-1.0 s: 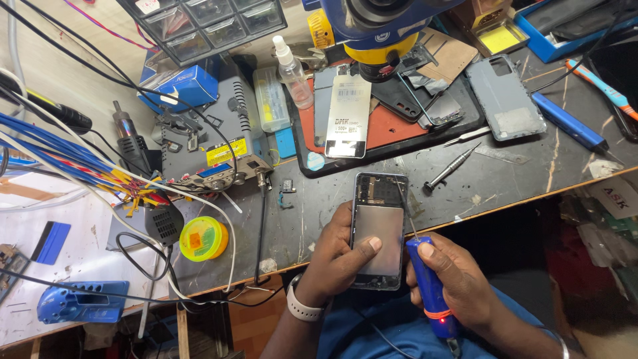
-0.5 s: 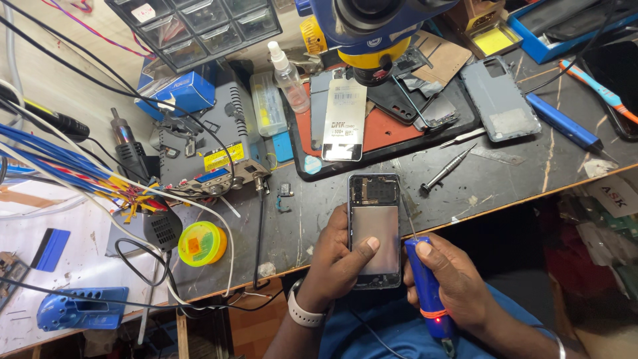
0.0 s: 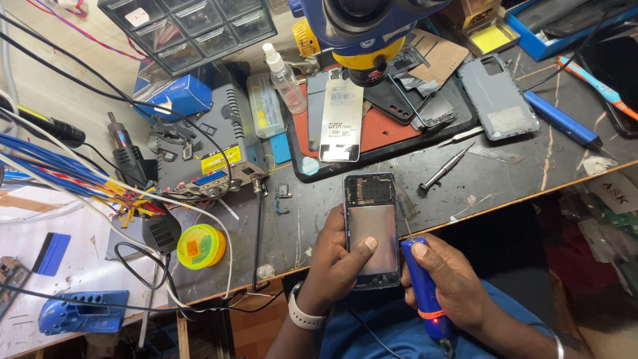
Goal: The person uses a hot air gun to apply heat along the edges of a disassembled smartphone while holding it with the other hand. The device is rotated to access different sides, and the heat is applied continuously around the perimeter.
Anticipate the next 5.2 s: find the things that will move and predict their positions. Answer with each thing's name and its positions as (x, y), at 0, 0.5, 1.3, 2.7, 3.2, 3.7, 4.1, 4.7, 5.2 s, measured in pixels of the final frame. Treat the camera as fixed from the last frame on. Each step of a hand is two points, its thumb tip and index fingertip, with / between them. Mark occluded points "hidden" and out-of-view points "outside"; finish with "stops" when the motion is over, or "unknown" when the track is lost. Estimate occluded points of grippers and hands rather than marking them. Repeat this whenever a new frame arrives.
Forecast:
disassembled smartphone frame: (372, 231) (371, 228) (368, 225) (372, 224) (370, 216) (352, 233) stops
blue corded tool with metal tip: (424, 283) (423, 283) (425, 290) (504, 230) (532, 228) (444, 272) (437, 262) stops
left hand: (371, 242)/(369, 205) (372, 239)/(366, 201) (367, 234)/(361, 202) (366, 226)/(357, 190) (364, 223)/(359, 185) (337, 242)/(337, 210) (337, 239)/(315, 205) (336, 243)/(300, 201) (335, 244)/(303, 202)
right hand: (421, 245)/(402, 260) (421, 246)/(402, 261) (417, 253)/(402, 269) (521, 200)/(499, 179) (494, 235)/(496, 181) (398, 265)/(409, 225) (388, 261)/(393, 221) stops

